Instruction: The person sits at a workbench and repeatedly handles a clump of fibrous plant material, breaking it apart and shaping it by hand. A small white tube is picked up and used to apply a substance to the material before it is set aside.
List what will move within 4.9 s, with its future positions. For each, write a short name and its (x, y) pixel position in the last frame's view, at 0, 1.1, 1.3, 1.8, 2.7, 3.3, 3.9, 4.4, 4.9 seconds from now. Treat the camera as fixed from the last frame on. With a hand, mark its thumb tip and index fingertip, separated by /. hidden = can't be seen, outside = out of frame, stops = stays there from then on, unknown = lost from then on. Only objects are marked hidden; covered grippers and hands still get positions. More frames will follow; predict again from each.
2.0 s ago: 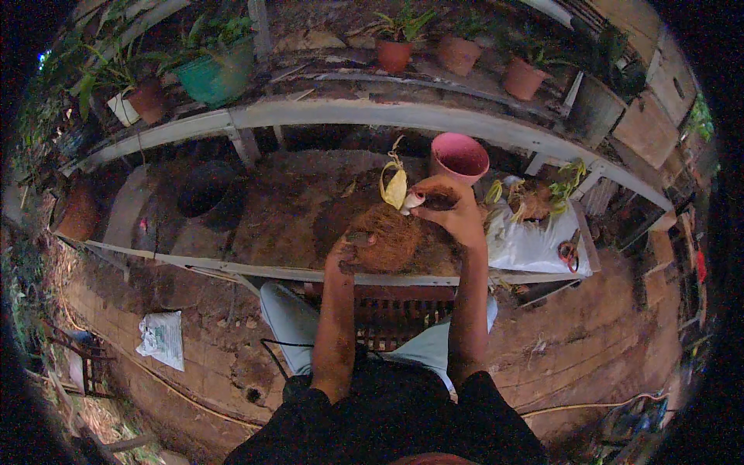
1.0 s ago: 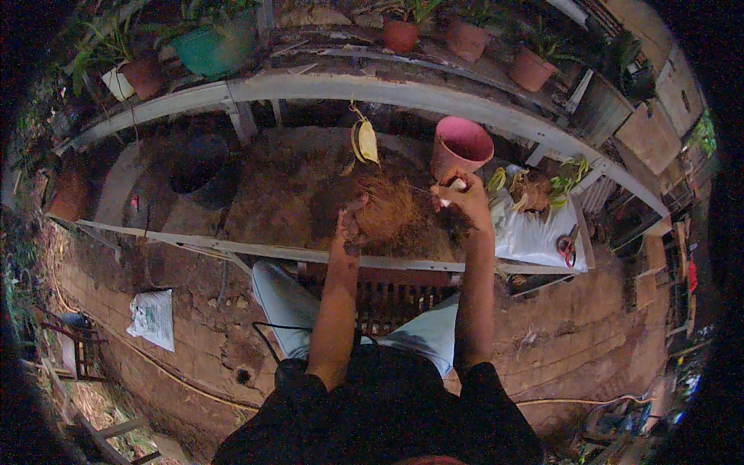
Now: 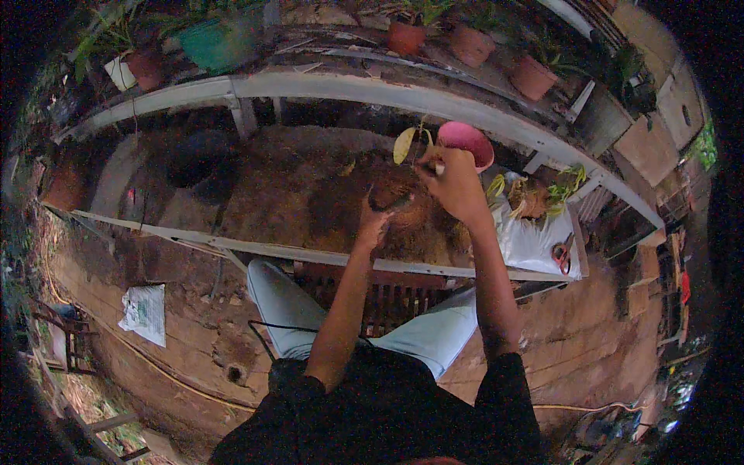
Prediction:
coconut fiber ball with seedling: (399, 195) (378, 193) (379, 191) (393, 195) (407, 221) (428, 239) (415, 236) (407, 208) (415, 214)
small white thread spool: (438, 169) (411, 210) (416, 219) (425, 239) (473, 245) hidden hidden (428, 258) (435, 262)
left hand: (394, 208)/(370, 186) (371, 191)/(369, 184) (375, 194)/(372, 184) (367, 196)/(375, 190) (380, 198)/(394, 200) (420, 227)/(424, 209) (395, 208)/(402, 198) (365, 199)/(386, 191) (374, 205)/(397, 197)
right hand: (420, 169)/(422, 160) (399, 206)/(393, 193) (401, 210)/(398, 197) (409, 229)/(416, 219) (439, 203)/(442, 208) (452, 175)/(455, 168) (421, 203)/(425, 192) (416, 242)/(422, 242) (426, 257)/(423, 261)

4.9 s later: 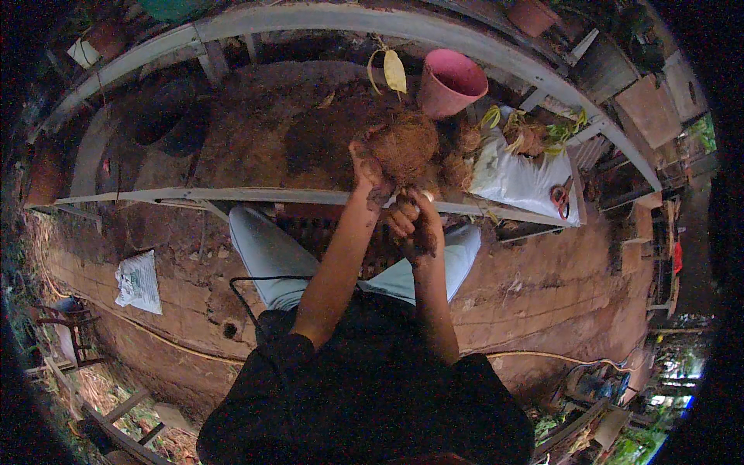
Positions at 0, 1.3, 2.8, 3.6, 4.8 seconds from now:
coconut fiber ball with seedling: (402, 145) (431, 176) (393, 162) (424, 167) (385, 142)
small white thread spool: (425, 196) hidden hidden hidden (411, 201)
left hand: (355, 135)/(382, 127) (408, 151)/(420, 145) (375, 136)/(398, 134) (392, 142)/(411, 140) (361, 142)/(378, 135)
right hand: (415, 191)/(412, 195) (443, 99)/(452, 99) (425, 183)/(426, 176) (436, 113)/(436, 99) (387, 184)/(393, 198)

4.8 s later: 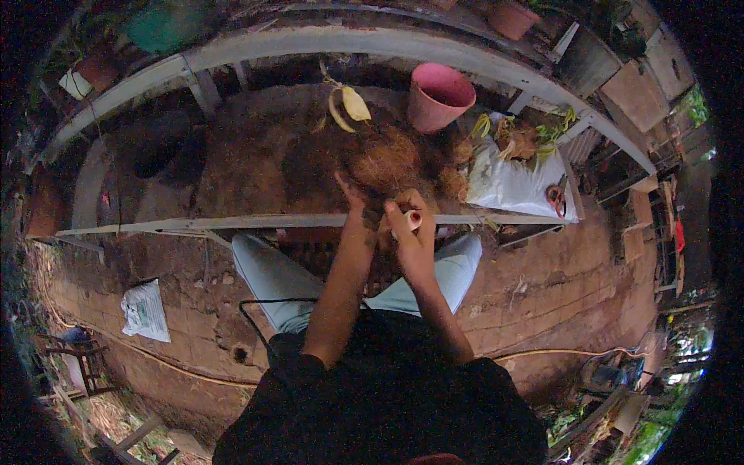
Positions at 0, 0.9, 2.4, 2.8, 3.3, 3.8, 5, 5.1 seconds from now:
coconut fiber ball with seedling: (381, 160) (411, 163) (416, 161) (414, 161) (412, 166) (429, 177) (394, 161) (393, 160)
small white thread spool: (412, 220) (461, 184) (448, 204) (443, 204) (470, 175) (479, 137) (439, 177) (434, 180)
left hand: (359, 163)/(374, 154) (388, 162)/(399, 154) (377, 159)/(399, 143) (416, 180)/(394, 142) (418, 189)/(390, 139) (418, 186)/(409, 157) (354, 139)/(397, 132) (354, 137)/(401, 129)
right hand: (388, 204)/(394, 218) (447, 174)/(442, 182) (430, 200)/(436, 194) (433, 203)/(436, 195) (458, 183)/(460, 166) (458, 134)/(464, 139) (426, 171)/(425, 171) (422, 175)/(420, 172)

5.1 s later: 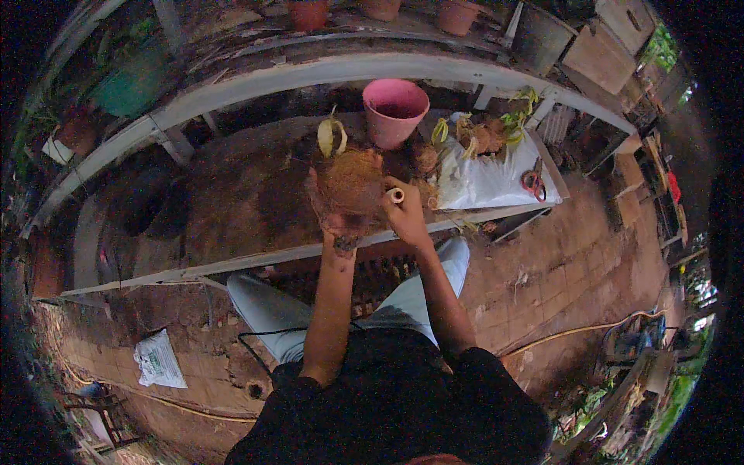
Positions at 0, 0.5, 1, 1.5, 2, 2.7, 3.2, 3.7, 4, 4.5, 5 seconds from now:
coconut fiber ball with seedling: (351, 185) (360, 175) (345, 173) (367, 180) (363, 187) (345, 179) (349, 180) (378, 197) (360, 188) (327, 182) (305, 181)
small white thread spool: (396, 195) (398, 188) (375, 226) (414, 169) (400, 156) (373, 223) (400, 223) (420, 126) (399, 138) (395, 174) (398, 170)
left hand: (310, 171)/(354, 153) (323, 179)/(343, 171) (316, 188)/(327, 168) (371, 192)/(343, 172) (334, 189)/(353, 169) (321, 192)/(326, 172) (363, 188)/(326, 169) (356, 204)/(352, 192) (330, 184)/(352, 172) (294, 176)/(325, 147) (272, 190)/(280, 167)
right hand: (383, 193)/(381, 190) (386, 194)/(382, 187) (359, 219)/(370, 222) (382, 173)/(394, 172) (381, 149)/(392, 165) (359, 222)/(363, 218) (391, 225)/(395, 213) (390, 128)/(404, 140) (383, 130)/(389, 142) (390, 156)/(391, 165) (364, 238)/(357, 230)

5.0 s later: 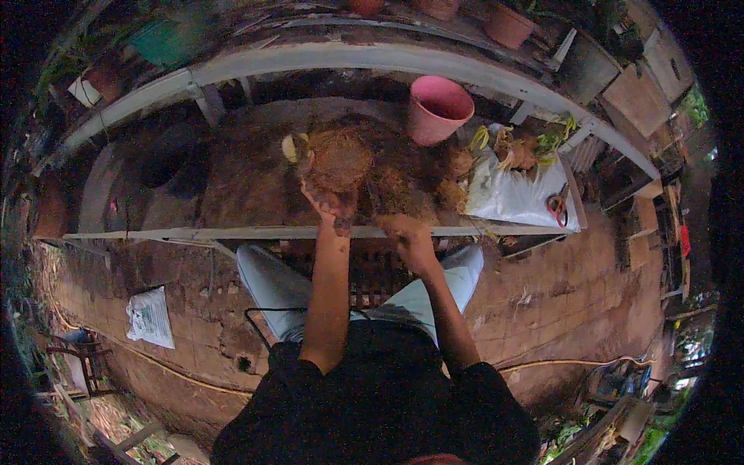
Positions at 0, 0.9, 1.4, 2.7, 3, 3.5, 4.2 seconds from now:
coconut fiber ball with seedling: (339, 162) (411, 206) (381, 185) (398, 167) (410, 165) (398, 184) (401, 167)
small white thread spool: (436, 168) (453, 159) (438, 161) (457, 192) (476, 197) (476, 157) (464, 167)
left hand: (305, 165)/(315, 143) (407, 231)/(400, 180) (351, 178)/(388, 152) (396, 181)/(375, 150) (414, 189)/(389, 148) (404, 209)/(388, 158) (367, 168)/(361, 157)
right hand: (388, 229)/(383, 219) (423, 170)/(439, 166) (427, 141)/(431, 154) (426, 191)/(434, 197) (457, 187)/(462, 197) (453, 146)/(458, 159) (428, 168)/(452, 171)

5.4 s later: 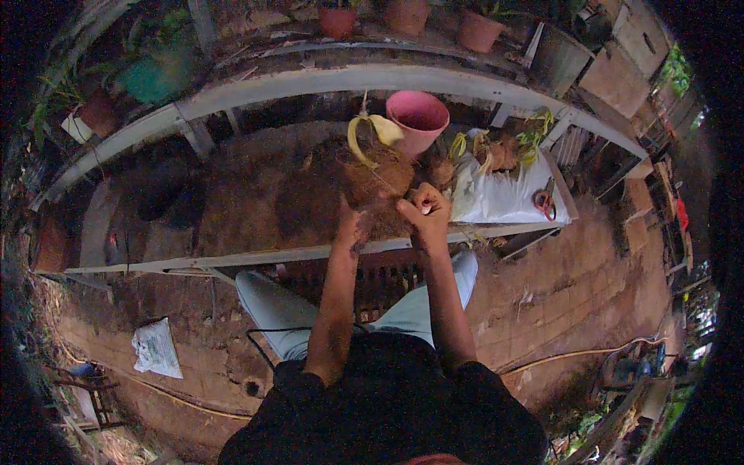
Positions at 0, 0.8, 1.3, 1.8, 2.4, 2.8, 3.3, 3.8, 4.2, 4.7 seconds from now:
coconut fiber ball with seedling: (378, 176) (388, 211) (399, 196) (375, 178) (395, 195) (409, 200) (376, 184) (376, 183) (374, 172) hidden
small white thread spool: (427, 207) (427, 127) (437, 112) (411, 252) (403, 219) (396, 197) (389, 171) (430, 181) (407, 238) (353, 211)
left hand: (356, 198)/(361, 186) (371, 219)/(368, 190) (393, 214)/(378, 181) (353, 180)/(365, 170) (365, 172)/(398, 168) (361, 192)/(386, 175) (366, 179)/(361, 169) (368, 206)/(361, 190) (391, 196)/(349, 157) (409, 217)/(392, 175)
right hand: (400, 201)/(421, 212) (408, 137)/(416, 145) (415, 119)/(429, 115) (394, 239)/(397, 236) (445, 188)/(446, 190) (444, 149)/(450, 156) (370, 180)/(382, 156) (399, 186)/(423, 190) (403, 233)/(406, 220) (370, 209)/(372, 198)

